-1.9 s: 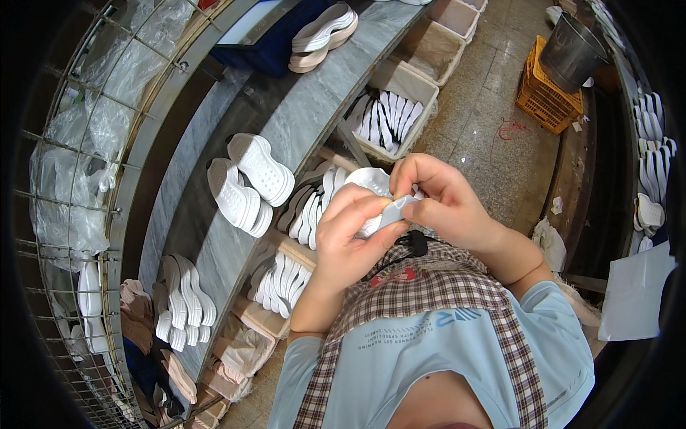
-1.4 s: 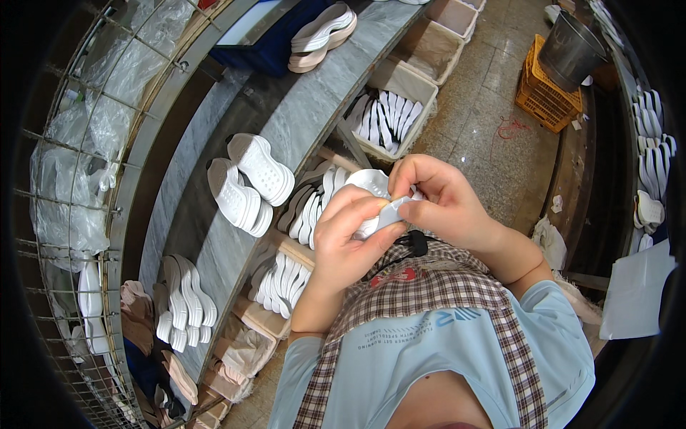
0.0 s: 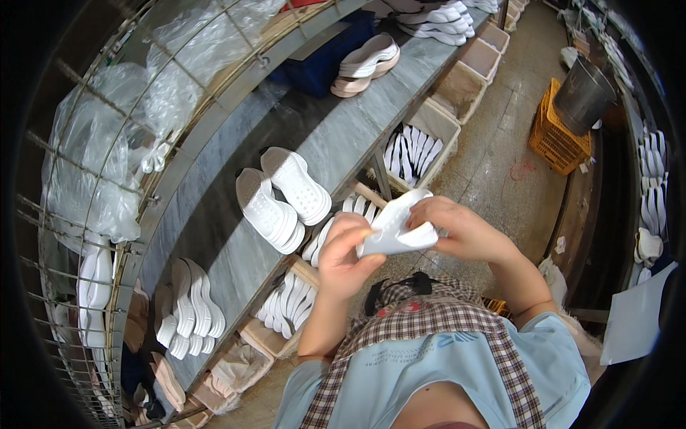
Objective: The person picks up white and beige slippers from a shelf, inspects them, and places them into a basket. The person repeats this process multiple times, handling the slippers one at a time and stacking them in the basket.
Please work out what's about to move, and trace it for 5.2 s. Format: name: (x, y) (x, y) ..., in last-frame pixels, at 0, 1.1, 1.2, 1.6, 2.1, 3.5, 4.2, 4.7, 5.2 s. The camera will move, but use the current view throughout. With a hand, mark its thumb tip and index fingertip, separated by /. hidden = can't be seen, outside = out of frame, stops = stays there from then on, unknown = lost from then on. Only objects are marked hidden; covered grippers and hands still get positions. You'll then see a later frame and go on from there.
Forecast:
white slipper sole: (398, 226) (379, 108) (379, 108) (379, 108) (379, 108) hidden hidden hidden hidden
stack of beige slipper soles: (136, 320) (136, 320) (136, 320) (136, 320) (136, 320) (134, 302) (145, 341) (161, 376) (160, 379)
single beige slipper sole: hidden hidden hidden (133, 327) (133, 327) (133, 327) (133, 327) (133, 327) (176, 264)
left hand: (383, 261)/(366, 230) (346, 357)/(342, 355) (330, 374)/(330, 376) (283, 428)/(284, 427) outside (184, 389)/(178, 383) (174, 390)/(162, 386) (175, 378)/(169, 367) (176, 374)/(170, 370)
right hand: (424, 241)/(414, 222) (354, 163)/(345, 155) (320, 239)/(313, 238) (234, 398)/(234, 398) (151, 317)/(158, 316) (147, 297)/(150, 296) (165, 339)/(165, 330) (190, 380)/(195, 367) (186, 257)/(190, 251)

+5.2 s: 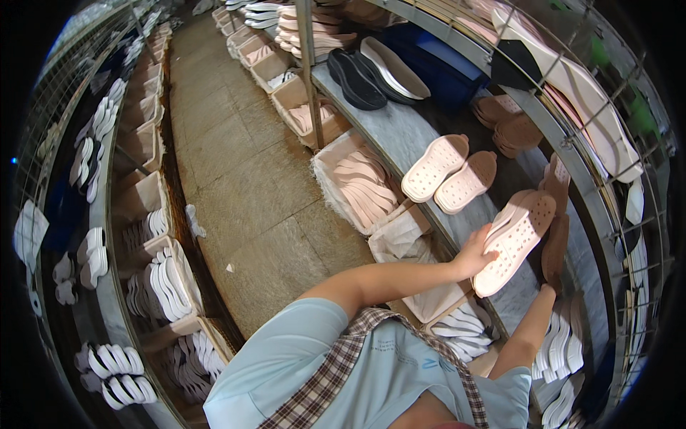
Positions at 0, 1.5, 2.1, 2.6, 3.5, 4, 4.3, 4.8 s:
stack of beige slipper soles: (513, 241) (464, 255) (289, 198) (271, 227) (283, 253) (286, 256) (282, 243) (257, 226)
single beige slipper sole: (554, 249) (501, 266) (424, 196) (356, 226) (348, 268) (350, 270) (357, 252) (348, 225)
left hand: (496, 255)/(488, 224) (469, 265)/(488, 216) (305, 202)/(329, 175) (274, 209)/(297, 204) (287, 225)/(313, 231) (292, 228)/(317, 235) (284, 226)/(306, 226) (263, 213)/(287, 205)
right hand: (557, 270)/(556, 270) (490, 282)/(477, 263) (404, 231)/(394, 207) (354, 227)/(337, 225) (354, 242)/(331, 256) (355, 245)/(334, 257) (345, 241)/(345, 236) (319, 248)/(344, 210)

